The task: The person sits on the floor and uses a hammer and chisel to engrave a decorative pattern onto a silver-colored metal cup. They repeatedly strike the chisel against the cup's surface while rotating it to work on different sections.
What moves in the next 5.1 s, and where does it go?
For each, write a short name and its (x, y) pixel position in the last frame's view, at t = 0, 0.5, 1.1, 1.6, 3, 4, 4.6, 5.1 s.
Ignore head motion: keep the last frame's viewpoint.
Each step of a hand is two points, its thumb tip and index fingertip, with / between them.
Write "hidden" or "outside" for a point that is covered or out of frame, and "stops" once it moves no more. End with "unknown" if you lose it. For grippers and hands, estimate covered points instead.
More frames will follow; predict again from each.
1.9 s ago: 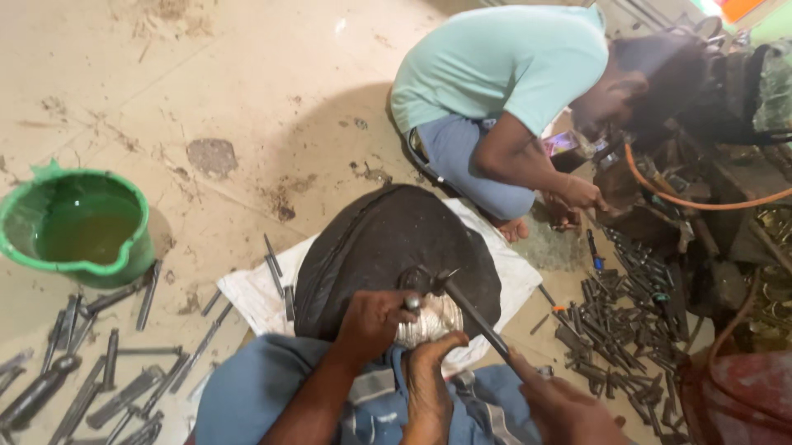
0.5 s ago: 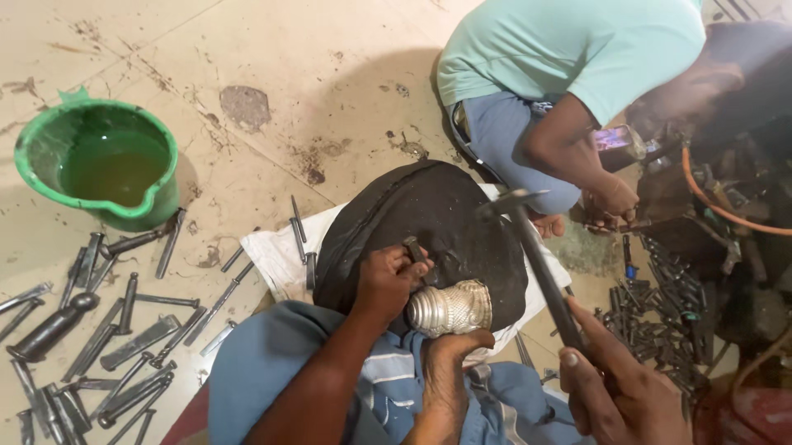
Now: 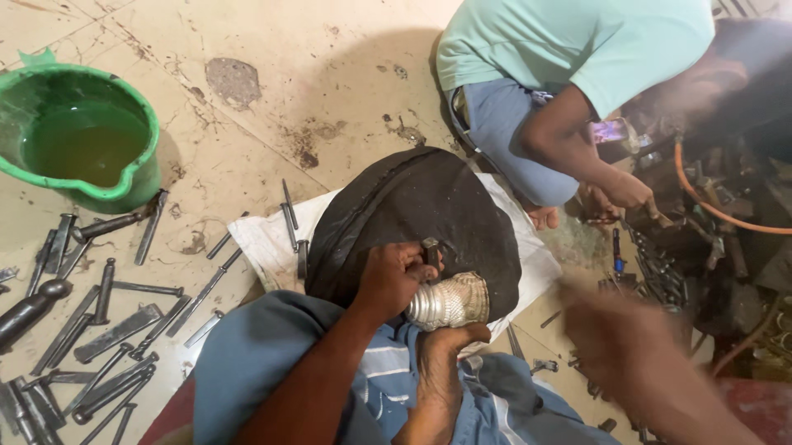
dark-handled metal hammer: (524, 267) (509, 270) (530, 348) (564, 327) (459, 230) (506, 233) (712, 107) (701, 237)
short steel chisel: (431, 253) (431, 261) (433, 275) (432, 281) (402, 250) (414, 238) (439, 253) (439, 259)
left hand: (433, 271)/(437, 262) (430, 275)/(438, 267) (430, 280)/(440, 275) (435, 286)/(436, 272) (407, 258)/(411, 252) (426, 248)/(427, 234) (445, 266)/(449, 257) (441, 276)/(447, 267)
right hand: (561, 283)/(559, 236) (566, 337)/(555, 281) (555, 408)/(549, 388) (574, 396)/(575, 348) (470, 280)/(471, 269) (526, 291)/(522, 269) (664, 321)/(698, 260) (645, 346)/(680, 301)

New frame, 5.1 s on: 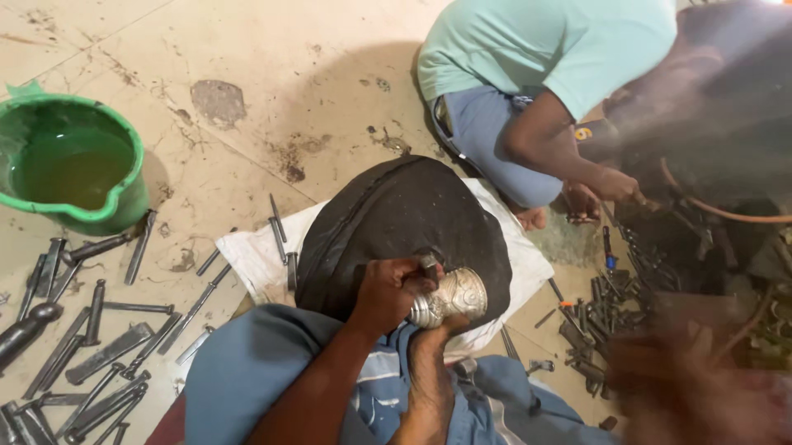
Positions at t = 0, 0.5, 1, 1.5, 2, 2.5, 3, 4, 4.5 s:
dark-handled metal hammer: (674, 229) (500, 288) (658, 326) (490, 319) (553, 266) (502, 250) (633, 252) (542, 351) (524, 364)
short steel chisel: (428, 266) (431, 276) (429, 282) (428, 293) (416, 260) (412, 265) (418, 279) (424, 288) (348, 240)
left hand: (431, 282)/(437, 273) (428, 284)/(439, 277) (432, 284)/(435, 277) (433, 299)/(438, 285) (420, 275)/(426, 262) (416, 281)/(426, 271) (426, 287)/(433, 281) (428, 295)/(436, 282) (364, 242)/(368, 236)
right hand: (630, 340)/(659, 293) (542, 376)/(532, 320) (589, 377)/(621, 319) (526, 388)/(526, 345) (601, 381)/(608, 339) (564, 343)/(549, 291) (589, 365)/(626, 285) (562, 412)/(563, 361) (532, 433)/(539, 409)

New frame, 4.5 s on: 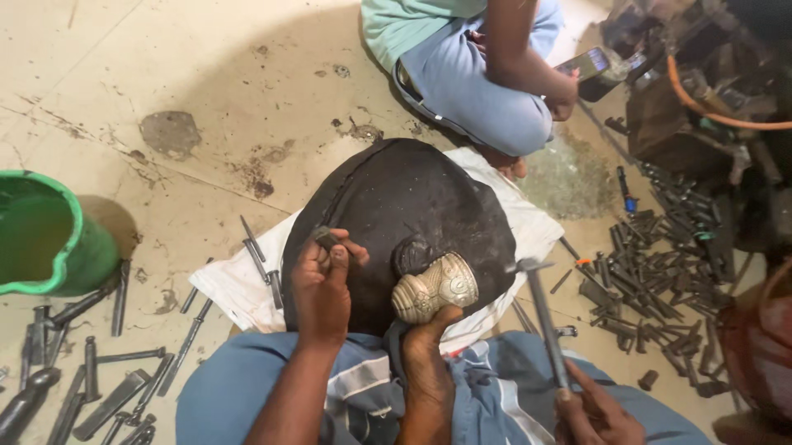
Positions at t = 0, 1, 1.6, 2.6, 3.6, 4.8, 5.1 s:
dark-handled metal hammer: (547, 328) (468, 305) (448, 272) (421, 262) (595, 154) (443, 250) (439, 260)
short steel chisel: (325, 244) (344, 245) (358, 253) (351, 264) (363, 262) (362, 270) (367, 271)
left hand: (342, 242)/(346, 234) (356, 248)/(352, 251) (362, 266)/(351, 264) (343, 273)/(349, 270) (359, 275)/(357, 265) (361, 290)/(357, 267) (355, 296)/(358, 264)
right hand: (564, 397)/(570, 371) (482, 342)/(482, 321) (471, 316)/(459, 294) (471, 304)/(453, 270) (562, 210)/(552, 235) (528, 268)/(513, 244) (530, 260)/(516, 236)

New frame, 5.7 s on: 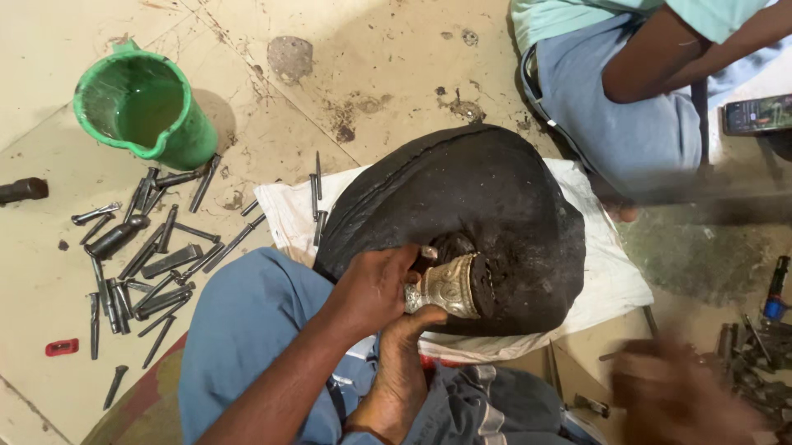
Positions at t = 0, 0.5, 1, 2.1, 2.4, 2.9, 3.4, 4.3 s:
dark-handled metal hammer: (681, 253) (568, 288) (629, 257) (518, 245) (496, 260) (654, 174) (511, 303) (525, 227)
short steel chisel: (424, 258) (425, 268) (391, 221) (432, 244) (431, 248) (433, 257) (435, 269) (390, 272)
left hand: (413, 289)/(419, 245) (446, 318)/(419, 253) (390, 238)/(393, 220) (431, 259)/(426, 246) (429, 263)/(426, 244) (447, 301)/(429, 254) (464, 318)/(431, 259) (402, 281)/(400, 272)
right hand: (638, 343)/(618, 354) (601, 354)/(604, 320) (612, 330)/(625, 283) (639, 306)/(638, 315) (599, 322)/(596, 322) (662, 319)/(660, 301) (576, 363)/(582, 328) (502, 268)/(492, 248)

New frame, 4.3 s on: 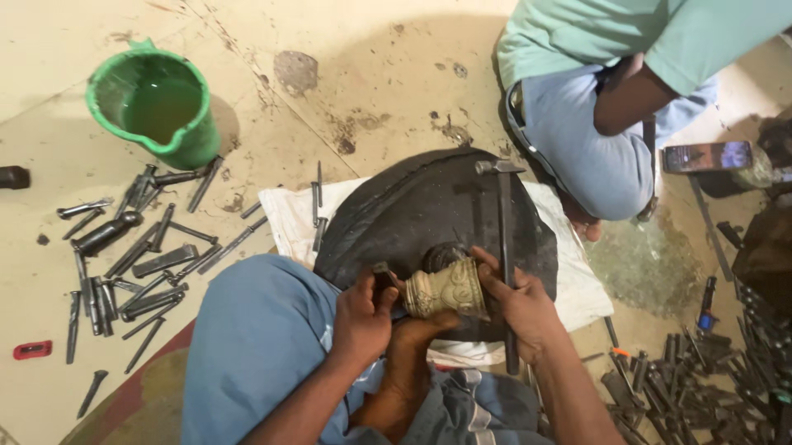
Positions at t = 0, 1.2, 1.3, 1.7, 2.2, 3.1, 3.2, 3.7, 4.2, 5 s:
dark-handled metal hammer: (506, 241) (485, 244) (508, 238) (529, 231) (558, 218) (711, 161) (518, 248) (622, 194) (612, 203) (477, 266)
short steel chisel: (382, 279) (414, 242) (424, 235) (445, 242) (447, 246) (441, 244) (441, 246) (433, 250) (428, 253) (417, 261)
left hand: (393, 288)/(392, 280) (421, 253)/(420, 244) (430, 246)/(429, 238) (444, 254)/(445, 237) (445, 257)/(440, 253) (434, 255)/(434, 250) (435, 257)/(434, 253) (429, 258)/(430, 252) (431, 265)/(427, 254) (425, 272)/(424, 257)
right hand: (485, 279)/(475, 260) (473, 298)/(477, 268) (490, 294)/(505, 260) (561, 296)/(562, 259) (621, 273)/(606, 264) (682, 243)/(669, 252) (631, 298)/(615, 265) (629, 274)/(622, 236) (605, 278)/(603, 231) (566, 341)/(540, 294)

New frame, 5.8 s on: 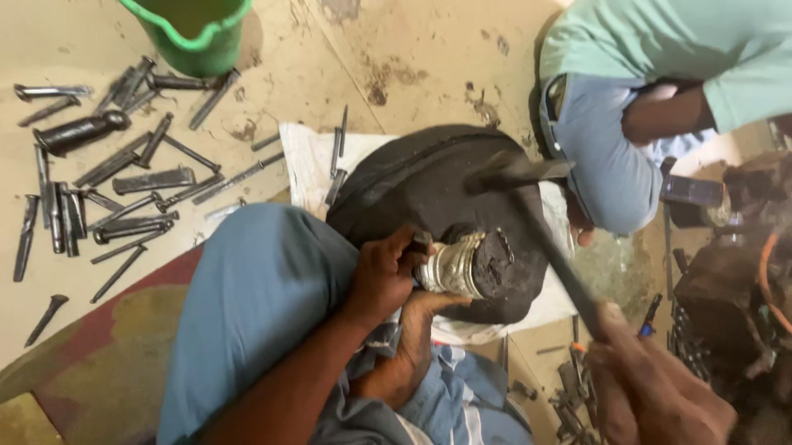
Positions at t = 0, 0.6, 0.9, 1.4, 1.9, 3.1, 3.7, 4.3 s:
dark-handled metal hammer: (553, 253) (532, 242) (518, 223) (501, 254) (493, 268) (551, 250) (551, 252) (696, 243)
short steel chisel: (420, 245) (383, 243) (396, 257) (395, 232) (428, 205) (421, 229) (429, 235) (435, 233)
engraved silver cup: (462, 266) (457, 265) (470, 275) (461, 281) (464, 288) stops
left hand: (422, 251)/(424, 241) (398, 252)/(399, 243) (408, 271)/(407, 263) (405, 244)/(409, 231) (427, 214)/(429, 209) (419, 235)/(422, 221) (428, 240)/(426, 235) (431, 236)/(433, 229)
right hand: (583, 352)/(580, 313) (509, 264)/(516, 239) (488, 276)/(490, 249) (473, 283)/(483, 261) (469, 305)/(484, 283) (556, 309)/(559, 282) (552, 320)/(546, 314) (652, 307)/(665, 284)

